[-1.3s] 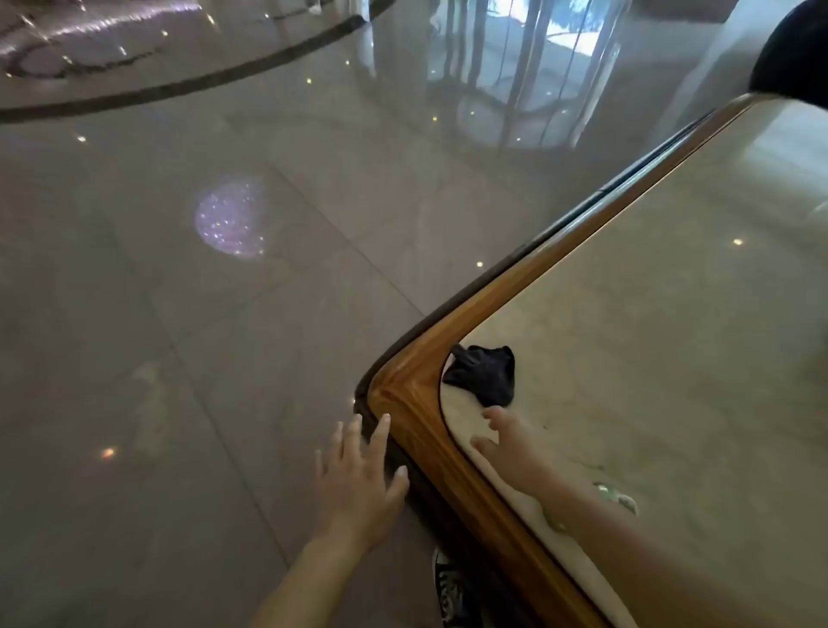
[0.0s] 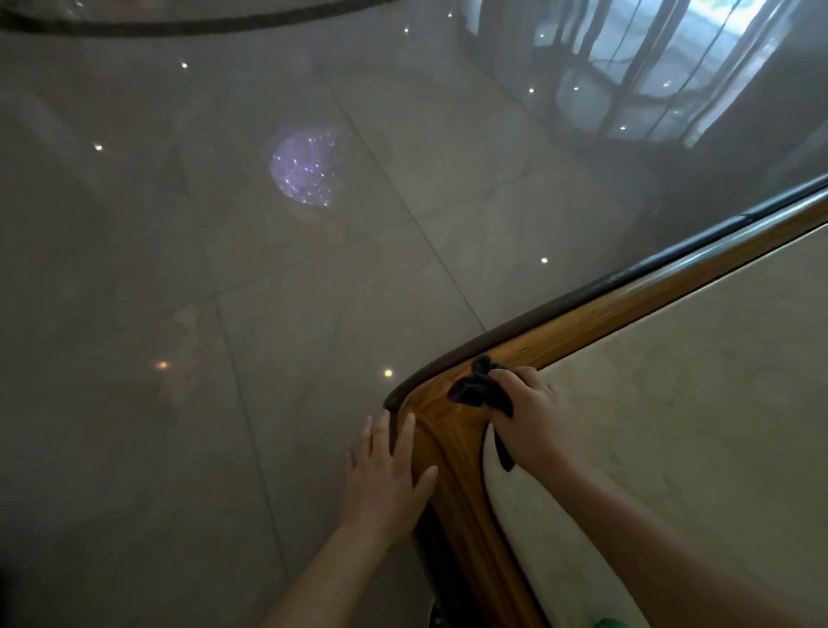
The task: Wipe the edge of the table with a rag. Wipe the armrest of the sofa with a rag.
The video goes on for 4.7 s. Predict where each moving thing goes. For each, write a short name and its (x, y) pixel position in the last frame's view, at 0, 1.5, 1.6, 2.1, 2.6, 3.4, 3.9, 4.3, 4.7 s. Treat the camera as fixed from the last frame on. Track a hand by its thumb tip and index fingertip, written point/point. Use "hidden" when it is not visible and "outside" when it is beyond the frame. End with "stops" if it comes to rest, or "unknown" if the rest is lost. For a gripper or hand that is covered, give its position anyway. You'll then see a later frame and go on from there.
dark cloth rag: (483, 392) hidden hidden hidden outside outside outside outside outside

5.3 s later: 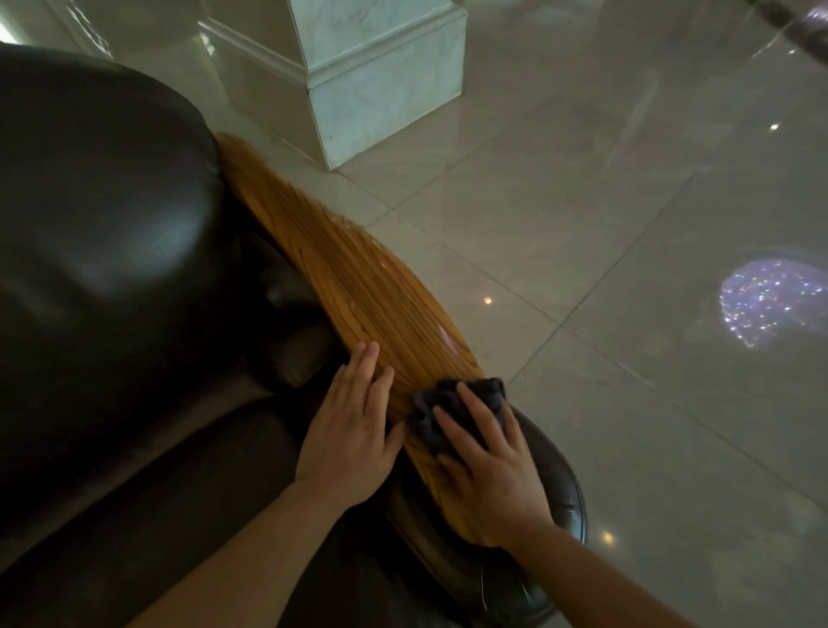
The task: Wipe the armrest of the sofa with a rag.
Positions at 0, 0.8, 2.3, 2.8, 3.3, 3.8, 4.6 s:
dark cloth rag: (455, 410) (390, 352) (371, 319) (384, 272) (361, 226) (312, 212) (236, 192)
left hand: (402, 422)/(384, 370) (367, 382)/(359, 334) (409, 373)/(382, 353) (370, 287)/(324, 288) (374, 274)/(327, 278) (375, 277)/(325, 278) (378, 282)/(333, 281)
right hand: (441, 452)/(437, 405) (377, 402)/(359, 368) (393, 356)/(363, 343) (393, 288)/(372, 269) (366, 243)/(345, 231) (319, 229)/(301, 218) (236, 204)/(229, 204)

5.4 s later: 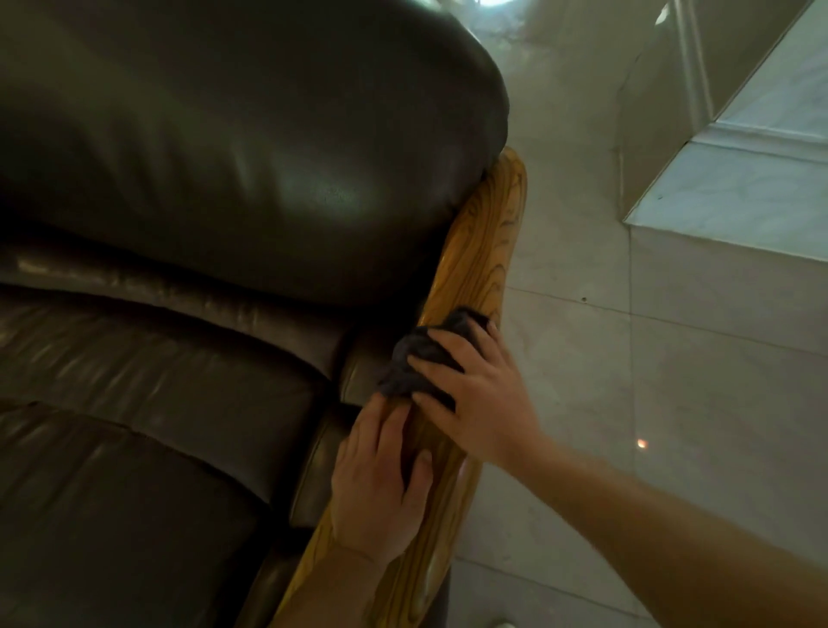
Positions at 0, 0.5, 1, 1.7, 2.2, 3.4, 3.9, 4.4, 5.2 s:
dark cloth rag: (432, 352) (393, 443) (370, 492) outside outside (278, 609) (372, 577) (323, 606) outside
left hand: (425, 452)/(405, 404) (331, 449)/(341, 457) (336, 496)/(364, 469) outside/(365, 588) outside/(366, 606) (299, 591)/(354, 581) (281, 594)/(339, 552) (265, 598)/(319, 551) outside
right hand: (417, 392)/(410, 361) (356, 505)/(353, 462) (361, 491)/(398, 470) outside outside outside/(258, 602) (340, 586)/(399, 588) outside/(329, 604) outside

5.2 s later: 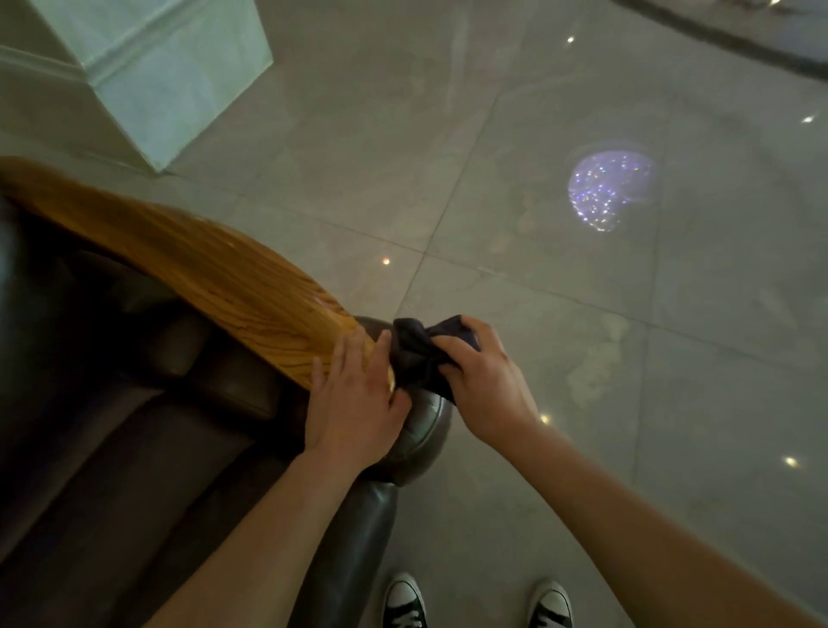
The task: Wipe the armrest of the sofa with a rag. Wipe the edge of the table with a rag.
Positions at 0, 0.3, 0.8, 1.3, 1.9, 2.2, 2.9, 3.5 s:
dark cloth rag: (428, 351) (550, 364) (807, 479) outside outside outside outside outside
left hand: (405, 383)/(382, 324) (501, 401)/(487, 334) (725, 500)/(705, 414) outside outside outside outside outside
right hand: (447, 363)/(435, 334) (565, 376)/(557, 345) outside/(822, 458) outside outside outside outside outside

